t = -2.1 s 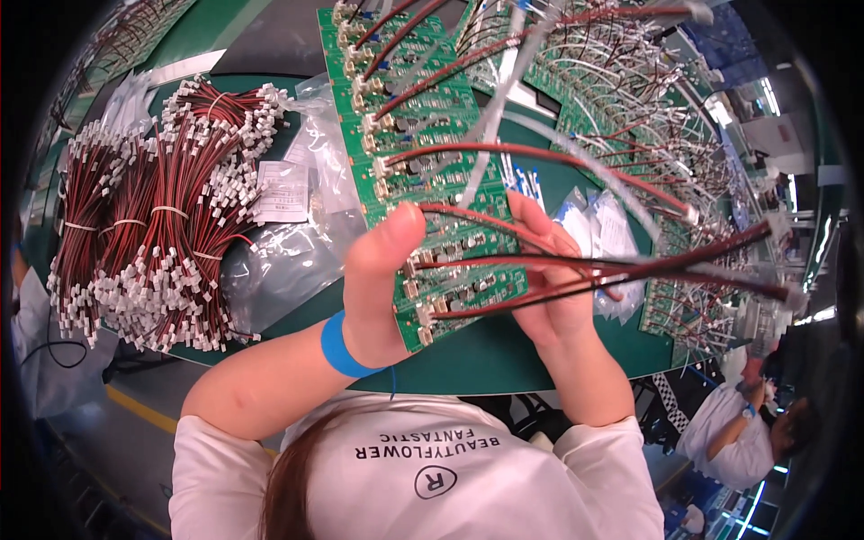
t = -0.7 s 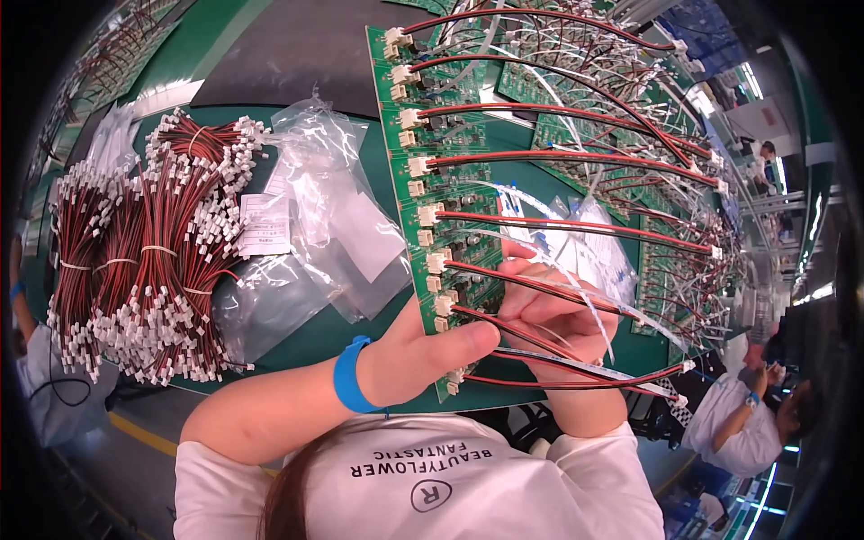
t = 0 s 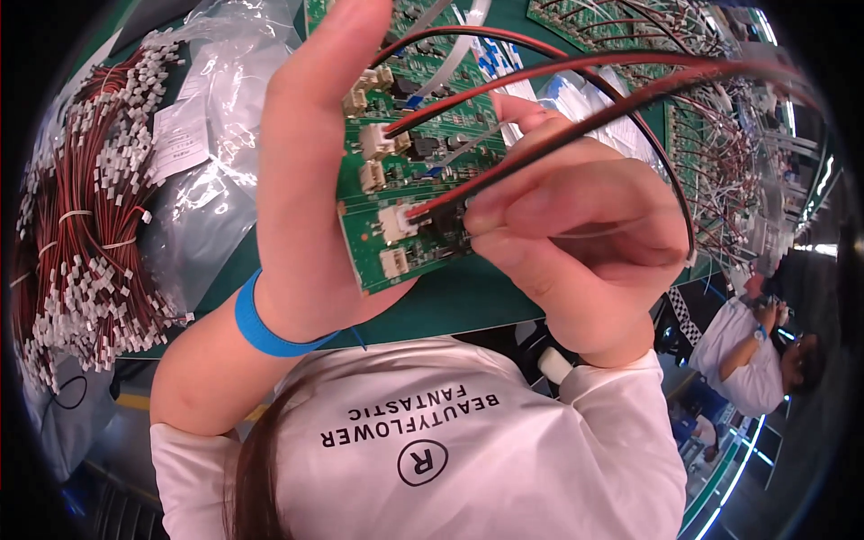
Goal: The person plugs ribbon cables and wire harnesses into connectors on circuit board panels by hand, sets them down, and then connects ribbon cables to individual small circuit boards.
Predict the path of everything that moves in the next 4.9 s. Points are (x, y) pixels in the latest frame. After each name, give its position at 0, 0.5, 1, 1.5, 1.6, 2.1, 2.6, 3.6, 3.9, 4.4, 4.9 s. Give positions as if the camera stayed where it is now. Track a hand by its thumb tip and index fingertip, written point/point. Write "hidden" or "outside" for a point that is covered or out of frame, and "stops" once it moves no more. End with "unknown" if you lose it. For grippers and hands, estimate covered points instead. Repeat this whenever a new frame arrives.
large green circuit board panel with wires: (419, 115) (409, 124) (422, 129) (386, 122) (383, 119) (384, 110) (398, 120) (361, 103) (360, 93) (362, 98) (361, 104)
white ribbon cable with blue tips: (607, 229) (619, 255) (575, 294) (570, 279) (570, 278) (578, 230) (577, 229) (530, 243) (528, 215) (519, 179) (495, 174)
left hand: (287, 96)/(374, 23) (259, 66)/(379, 8) (492, 225)/outside (438, 208)/(380, 42) (439, 210)/(368, 44) (396, 165)/(354, 21) (376, 159)/(328, 38) (429, 175)/(357, 27) (366, 156)/(330, 32) (379, 163)/(350, 30) (375, 165)/(328, 38)
right hand: (489, 237)/(537, 227) (468, 274)/(521, 262) (476, 247)/(495, 254) (454, 239)/(441, 247) (455, 235)/(438, 251) (458, 257)/(461, 222) (463, 250)/(458, 228) (417, 231)/(415, 216) (420, 229)/(412, 214) (439, 225)/(438, 209) (412, 226)/(415, 219)

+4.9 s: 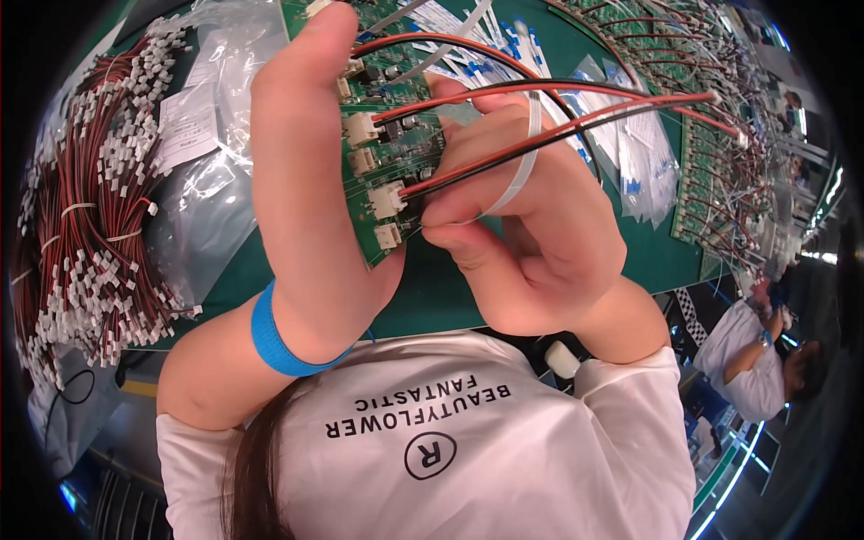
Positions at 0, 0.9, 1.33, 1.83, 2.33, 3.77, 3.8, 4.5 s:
large green circuit board panel with wires: (385, 88) (385, 81) (375, 49) outside outside (360, 11) (359, 14) outside
white ribbon cable with blue tips: (524, 169) (507, 164) (555, 156) (586, 169) hidden hidden hidden hidden
white ribbon cable with blue tips: hidden hidden hidden hidden hidden (637, 151) (636, 151) (627, 102)
left hand: (396, 153)/(351, 14) (419, 138)/(344, 8) (348, 36)/(422, 22) unknown
right hand: (433, 219)/(440, 213) (420, 230)/(425, 215) (460, 204)/(469, 201) (559, 247)/(572, 235) (592, 189)/(605, 197) (611, 99)/(515, 49) (608, 100)/(515, 53) (591, 99)/(518, 81)

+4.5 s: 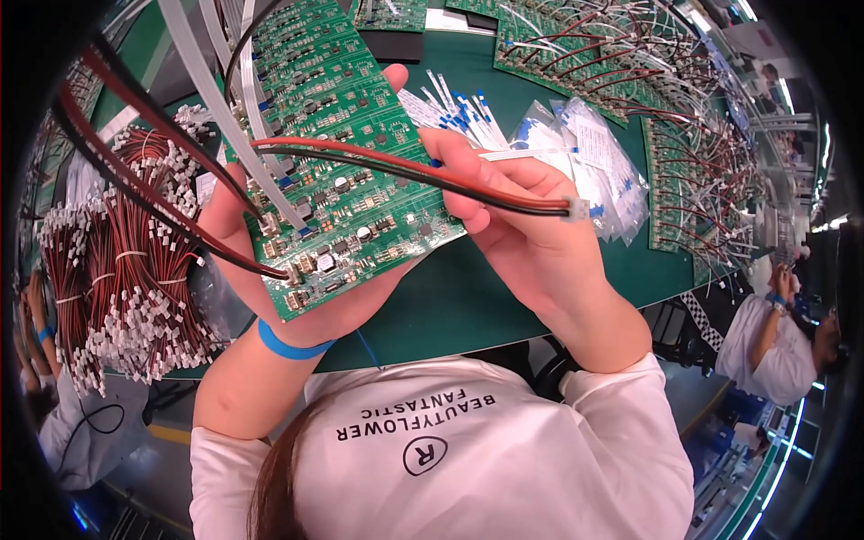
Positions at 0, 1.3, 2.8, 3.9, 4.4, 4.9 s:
large green circuit board panel with wires: (331, 142) (386, 172) (392, 179) (375, 184) (368, 184) (353, 171)
white ribbon cable with blue tips: (520, 154) (544, 263) (512, 230) (480, 311) (468, 312) (446, 316)
left hand: (168, 203)/(402, 79) (273, 163)/(344, 86) (414, 236)/(351, 120) (422, 242)/(359, 133) (407, 241)/(360, 140) (384, 229)/(330, 121)
right hand: (486, 162)/(440, 160) (432, 264)/(445, 252) (443, 261)/(440, 249) (417, 273)/(409, 262) (410, 273)/(398, 263) (410, 265)/(401, 246)

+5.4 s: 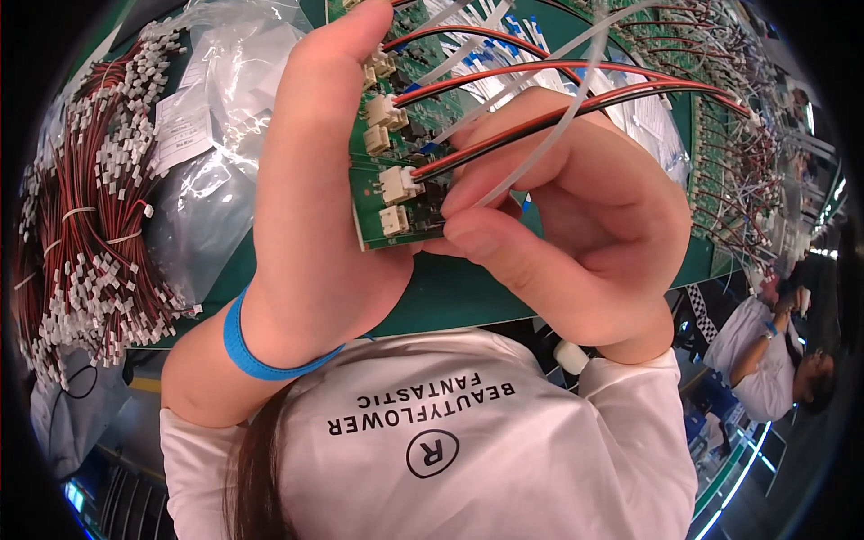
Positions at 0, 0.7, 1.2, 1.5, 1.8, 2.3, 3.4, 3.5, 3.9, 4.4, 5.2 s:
large green circuit board panel with wires: (405, 88) (411, 90) (374, 33) outside outside outside outside stops
white ribbon cable with blue tips: (553, 135) (610, 227) (510, 296) (573, 110) (589, 179) hidden hidden hidden hidden hidden hidden
pair of small circuit boards joined by cables: hidden hidden hidden hidden hidden hidden hidden hidden hidden (759, 242) (752, 221)
bunch of small wired circuit boards: hidden hidden hidden hidden hidden hidden hidden hidden hidden (752, 248) (747, 229)
left hand: (412, 104)/(416, 7) (462, 180)/(448, 11) (346, 42)/(417, 21) outside/(469, 7) (340, 3)/(475, 10) unknown
right hand: (473, 235)/(471, 203) (468, 225)/(469, 213) (436, 224)/(437, 210) (468, 136)/(480, 87) (484, 91)/(450, 43) outside (786, 340)/(764, 285) unknown

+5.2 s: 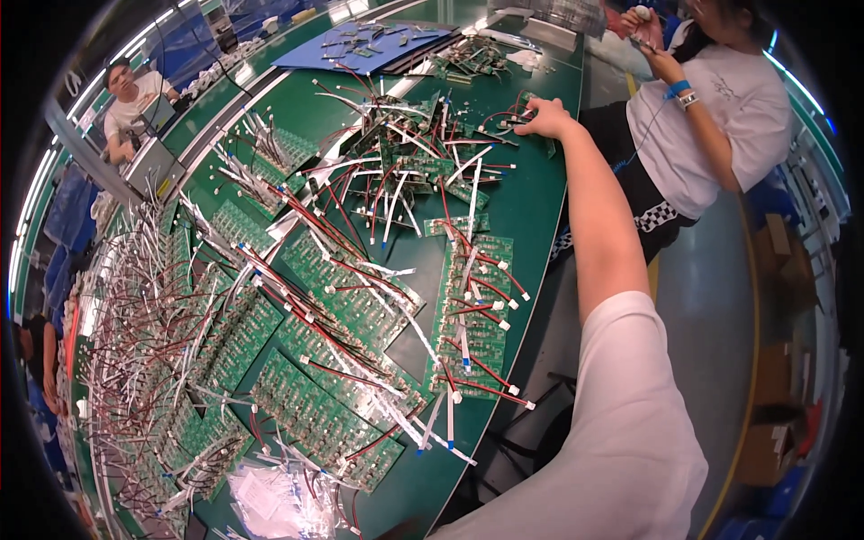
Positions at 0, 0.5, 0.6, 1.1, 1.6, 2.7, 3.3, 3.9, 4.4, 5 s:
pair of small circuit boards joined by cables: (510, 121) (506, 124) (506, 123) (528, 78) (511, 25) outside outside outside outside outside
bunch of small wired circuit boards: (524, 131) (519, 133) (523, 132) (544, 97) (546, 68) outside outside stops
right hand: (517, 135)/(528, 105) (513, 136)/(519, 121) (514, 133)/(521, 121) (531, 73)/(528, 71) (520, 26)/(495, 24) outside outside outside/(221, 519) outside outside

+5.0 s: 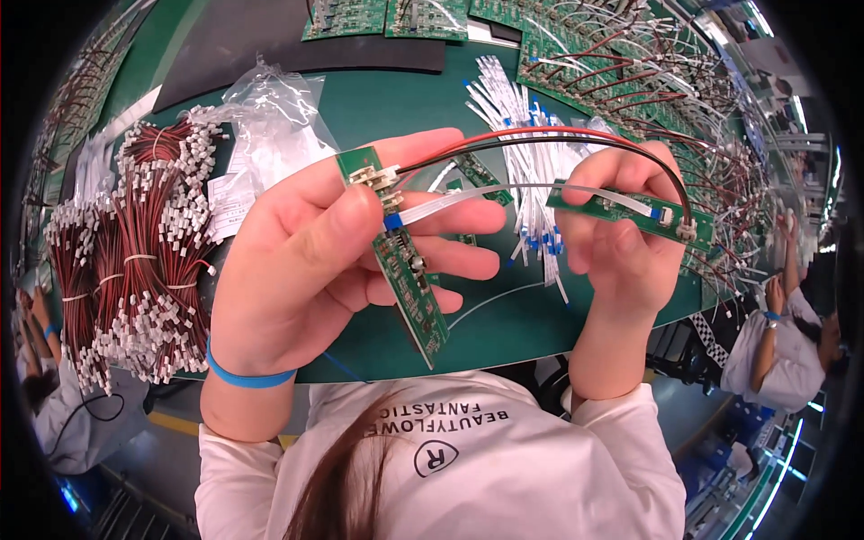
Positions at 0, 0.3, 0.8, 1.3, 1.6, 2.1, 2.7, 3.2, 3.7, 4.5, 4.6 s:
pair of small circuit boards joined by cables: (513, 216) (534, 228) (527, 245) (555, 257) (556, 272) (566, 283) (534, 266) (511, 269) (442, 198) (519, 223) (525, 213)
left hand: (356, 147)/(416, 136) (278, 194)/(352, 122) (252, 239)/(327, 128) (373, 303)/(448, 201) (412, 358)/(477, 223) (427, 357)/(480, 221) (459, 325)/(456, 159) (452, 289)/(412, 109) (279, 204)/(348, 79) (430, 247)/(439, 113) (451, 256)/(454, 125)
right hand: (609, 231)/(629, 174) (617, 251)/(642, 171) (600, 279)/(629, 151) (638, 265)/(635, 157) (640, 268)/(622, 141) (632, 271)/(604, 148) (608, 215)/(609, 132) (614, 199)/(603, 112) (576, 170)/(550, 121) (558, 244)/(502, 188) (573, 205)/(521, 189)

